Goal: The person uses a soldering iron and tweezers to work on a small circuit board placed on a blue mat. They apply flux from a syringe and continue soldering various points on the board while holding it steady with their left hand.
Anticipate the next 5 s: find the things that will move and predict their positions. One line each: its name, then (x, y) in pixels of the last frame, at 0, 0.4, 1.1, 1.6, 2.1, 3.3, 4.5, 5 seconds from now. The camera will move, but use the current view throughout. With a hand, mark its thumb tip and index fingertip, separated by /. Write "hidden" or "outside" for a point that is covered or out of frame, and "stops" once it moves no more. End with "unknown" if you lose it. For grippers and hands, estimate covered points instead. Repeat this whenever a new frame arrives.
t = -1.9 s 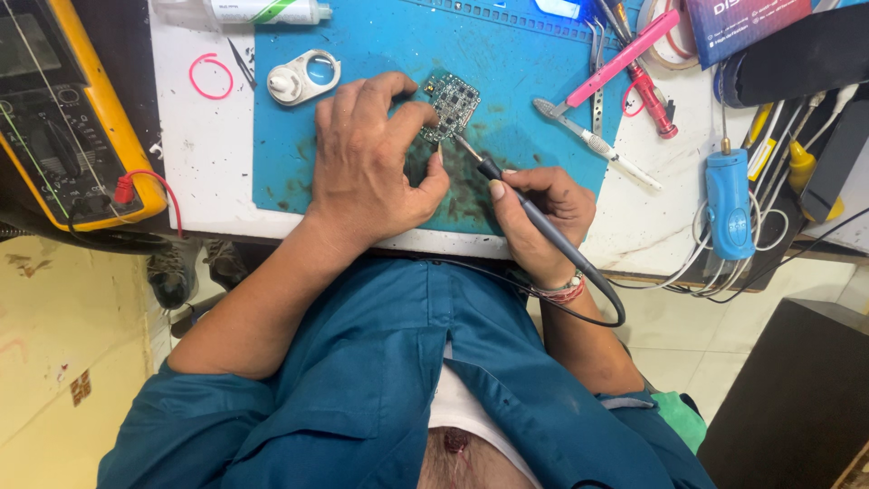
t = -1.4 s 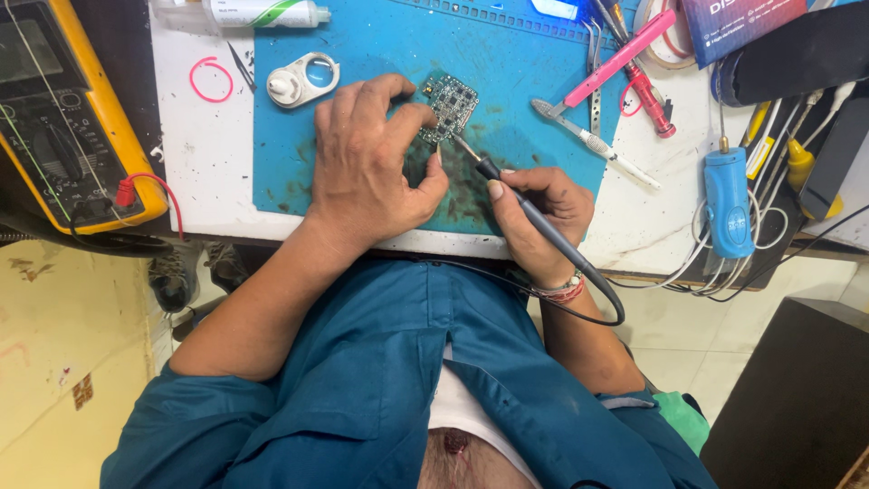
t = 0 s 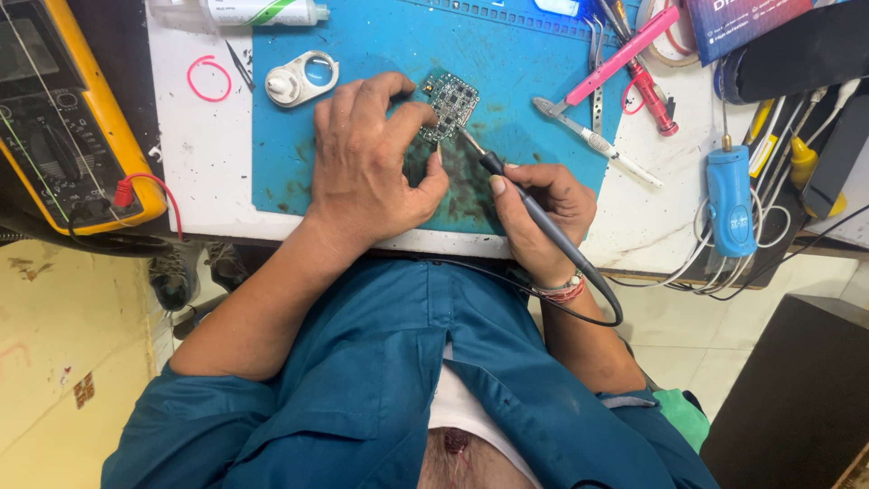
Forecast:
small green circuit board: (447, 107) (447, 106) (446, 106) (443, 110) (427, 124) (429, 165) (424, 149) (422, 151)
grey soldering iron: (535, 212) (535, 212) (534, 212) (542, 214) (547, 221) (541, 230) (504, 261) (505, 260)
left hand: (433, 157)/(426, 120) (434, 157)/(428, 119) (433, 158)/(426, 120) (431, 161)/(424, 125) (420, 174)/(414, 136) (414, 214)/(412, 174) (423, 208)/(419, 176) (423, 207)/(416, 177)
right hand: (501, 180)/(511, 175) (501, 179)/(511, 173) (501, 181)/(511, 176) (510, 179)/(520, 171) (519, 174)/(525, 177) (505, 194)/(518, 185) (468, 224)/(486, 219) (468, 224)/(483, 217)

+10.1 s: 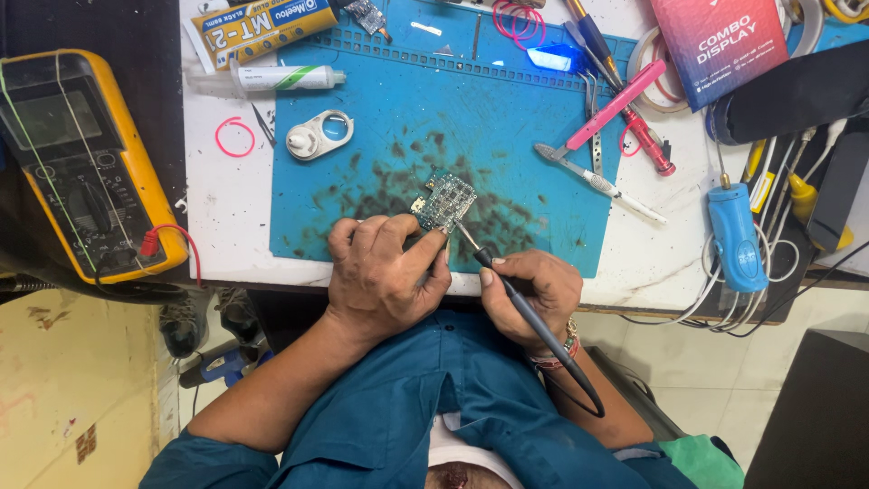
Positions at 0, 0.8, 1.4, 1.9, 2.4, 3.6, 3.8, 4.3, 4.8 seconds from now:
grey soldering iron: (520, 302) (520, 306) (520, 304) (521, 303) (520, 300) (520, 298) (520, 299) (520, 298) (541, 292)
left hand: (446, 254)/(439, 232) (447, 254)/(441, 232) (447, 254)/(440, 232) (446, 253)/(439, 231) (446, 254)/(440, 230) (446, 253)/(440, 231) (446, 253)/(440, 231) (446, 253)/(440, 231) (435, 253)/(452, 193)
right hand: (488, 269)/(501, 267) (486, 271)/(500, 267) (485, 270)/(499, 266) (486, 269)/(500, 265) (487, 267)/(501, 265) (487, 267)/(500, 261) (487, 267)/(501, 263) (487, 266)/(500, 261) (518, 260)/(530, 252)

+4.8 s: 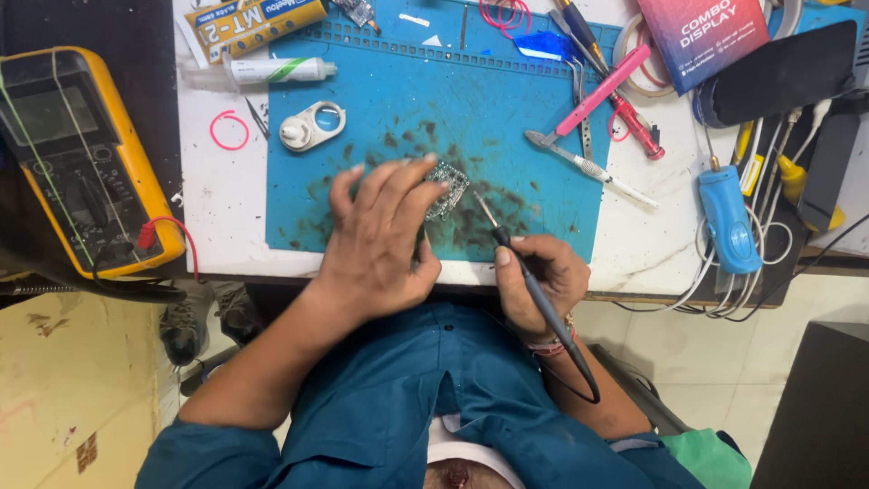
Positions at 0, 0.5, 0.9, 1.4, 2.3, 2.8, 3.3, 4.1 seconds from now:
grey soldering iron: (531, 283) (545, 270) (548, 288) (567, 276) (597, 243) (562, 293) (541, 276) (540, 275)
left hand: (425, 245)/(438, 184) (450, 224)/(437, 158) (446, 229)/(440, 156) (445, 226)/(438, 159) (443, 231)/(434, 162) (433, 228)/(436, 168) (440, 228)/(431, 169) (442, 228)/(430, 173)
right hand: (508, 251)/(519, 243) (518, 239)/(527, 224) (513, 239)/(518, 229) (538, 236)/(537, 230) (568, 204)/(551, 222) (521, 251)/(530, 240) (497, 245)/(505, 236) (497, 244)/(505, 237)

